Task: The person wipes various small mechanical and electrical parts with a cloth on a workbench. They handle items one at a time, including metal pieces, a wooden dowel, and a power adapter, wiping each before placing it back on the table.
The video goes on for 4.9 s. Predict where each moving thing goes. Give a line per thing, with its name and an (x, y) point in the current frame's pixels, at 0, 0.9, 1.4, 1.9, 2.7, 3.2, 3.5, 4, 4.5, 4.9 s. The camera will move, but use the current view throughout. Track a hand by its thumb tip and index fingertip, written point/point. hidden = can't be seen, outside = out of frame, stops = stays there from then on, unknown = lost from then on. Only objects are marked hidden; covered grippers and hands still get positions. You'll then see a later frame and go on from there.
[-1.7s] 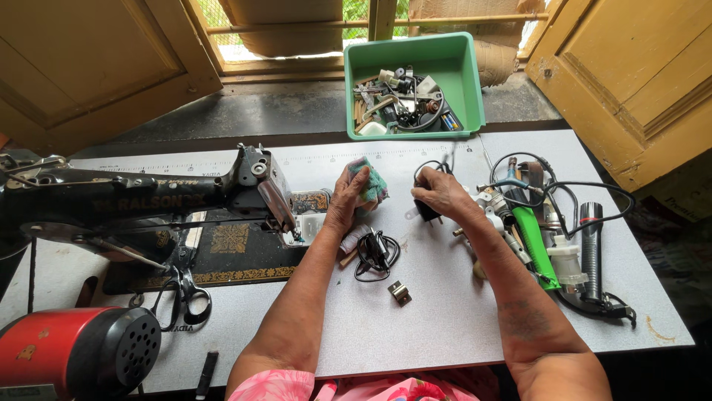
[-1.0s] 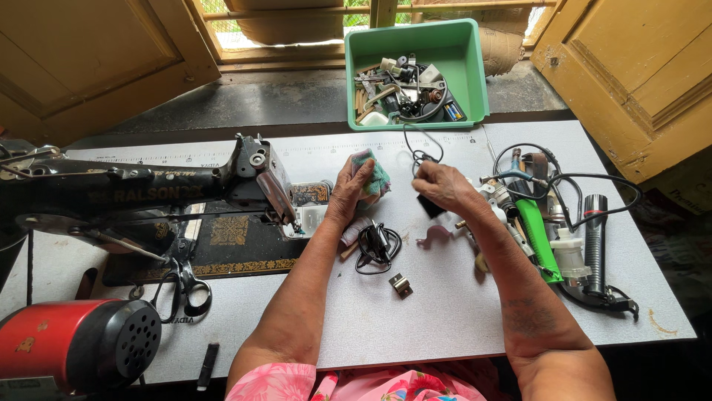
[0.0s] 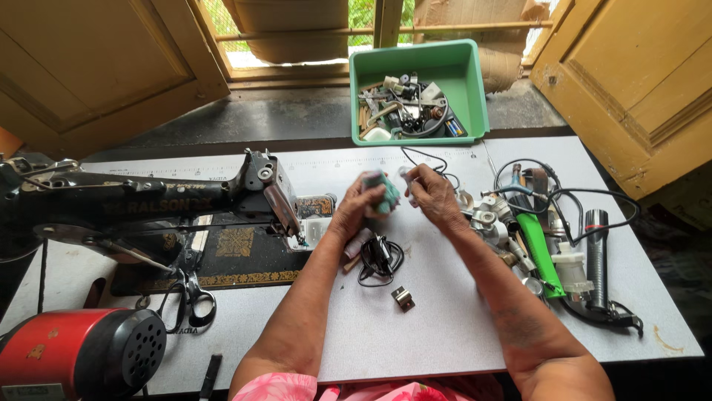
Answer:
multicolored wiping cloth: (382, 193) (383, 194) (381, 195) (375, 196) (375, 196) (368, 189) (380, 198) (374, 196) (378, 201) (380, 209)
left hand: (382, 187)/(386, 177) (389, 197)/(384, 184) (392, 197)/(394, 183) (379, 185)/(380, 183) (385, 191)/(382, 188) (367, 175)/(372, 171) (387, 185)/(395, 180) (377, 178)/(388, 174) (383, 188)/(385, 182) (391, 204)/(394, 196)
right hand: (411, 182)/(407, 184) (396, 204)/(389, 180) (391, 192)/(394, 190) (389, 193)/(383, 191) (404, 187)/(401, 197) (391, 192)/(393, 192) (394, 190)/(393, 187) (386, 190)/(384, 183) (393, 189)/(392, 183) (407, 188)/(387, 176)

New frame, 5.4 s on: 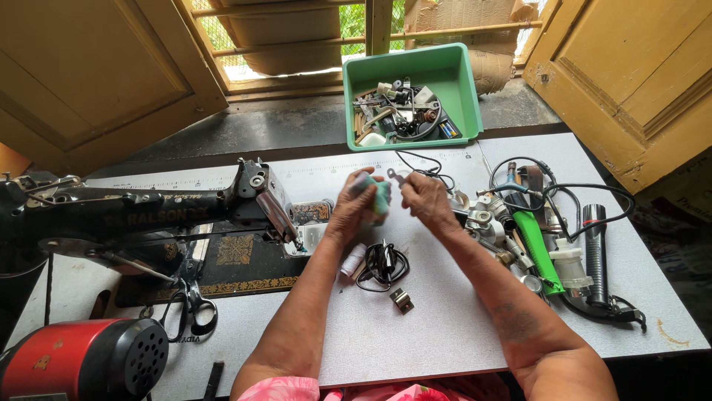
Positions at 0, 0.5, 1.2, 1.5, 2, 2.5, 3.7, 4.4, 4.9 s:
curved metal pipe clamp: (398, 178) (403, 175) (437, 119) hidden hidden hidden hidden hidden hidden
curved metal pipe clamp: (459, 200) (459, 200) (459, 200) (459, 200) (467, 196) (393, 170) (378, 194) (380, 199) (375, 203)
left hand: (371, 189)/(372, 174) (381, 195)/(374, 181) (382, 194)/(372, 183) (383, 194)/(373, 185) (383, 195)/(373, 185) (358, 186)/(368, 177) (367, 186)/(360, 174) (371, 194)/(370, 184) (371, 187)/(371, 183)
right hand: (407, 183)/(404, 191) (409, 189)/(403, 191) (437, 115)/(436, 116) (458, 159)/(454, 157) (465, 180)/(466, 182) (405, 168)/(404, 169) (382, 194)/(382, 180) (394, 207)/(386, 203) (393, 204)/(382, 206)

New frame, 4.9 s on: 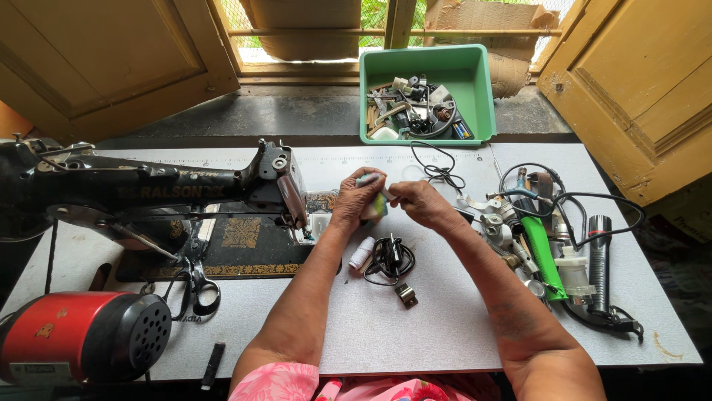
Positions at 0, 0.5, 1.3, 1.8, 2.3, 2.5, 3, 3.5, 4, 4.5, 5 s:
multicolored wiping cloth: (373, 194) (368, 194) (381, 196) (389, 199) (385, 198) (380, 191) (386, 186) (384, 184) (384, 189) (364, 179) (363, 182)
curved metal pipe clamp: (386, 194) (372, 192) (387, 186) (392, 187) (398, 186) (402, 188) (396, 180) (400, 176) (404, 172) (381, 186) (378, 190)
left hand: (382, 178)/(382, 174) (352, 166)/(367, 174) (376, 185)/(384, 174) (397, 193)/(398, 187) (392, 188)/(391, 184) (370, 170)/(377, 169) (396, 193)/(390, 173) (405, 195)/(389, 178) (388, 185)/(387, 169) (368, 170)/(364, 167) (364, 168)/(365, 166)
right hand: (401, 198)/(391, 198) (375, 206)/(378, 200) (395, 179)/(393, 165) (394, 190)/(391, 185) (397, 180)/(401, 178) (405, 181)/(404, 170) (401, 179)/(397, 167) (400, 182)/(393, 170) (411, 168)/(410, 167) (387, 186)/(385, 191) (385, 194)/(384, 196)

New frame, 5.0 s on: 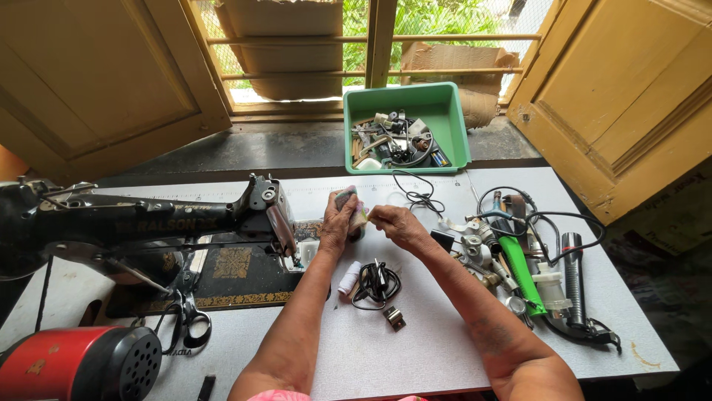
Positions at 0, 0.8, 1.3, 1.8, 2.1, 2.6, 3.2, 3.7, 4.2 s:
multicolored wiping cloth: (352, 209) (356, 203) (357, 200) (361, 201) (358, 198) (354, 188) (339, 192) (353, 199) (381, 214)
black power adapter with cord: (442, 239) (442, 239) (442, 239) (440, 240) (422, 237) (417, 243) (417, 234) (440, 229) (451, 232)
curved metal pipe clamp: (366, 216) (400, 189) (422, 134) hidden hidden hidden hidden hidden hidden
left hand: (353, 196)/(353, 194) (363, 197)/(360, 194) (363, 196)/(362, 190) (367, 197)/(366, 191) (364, 192)/(363, 188) (361, 184)/(353, 175) (339, 181)/(335, 176) (358, 192)/(354, 180) (390, 215)/(388, 199)
right hand: (373, 220)/(372, 222) (408, 185)/(404, 186) (423, 149)/(421, 145) (426, 186)/(424, 182) (397, 198)/(390, 184) (450, 222)/(447, 212) (373, 234)/(371, 231) (433, 207)/(430, 206) (389, 202)/(386, 201)

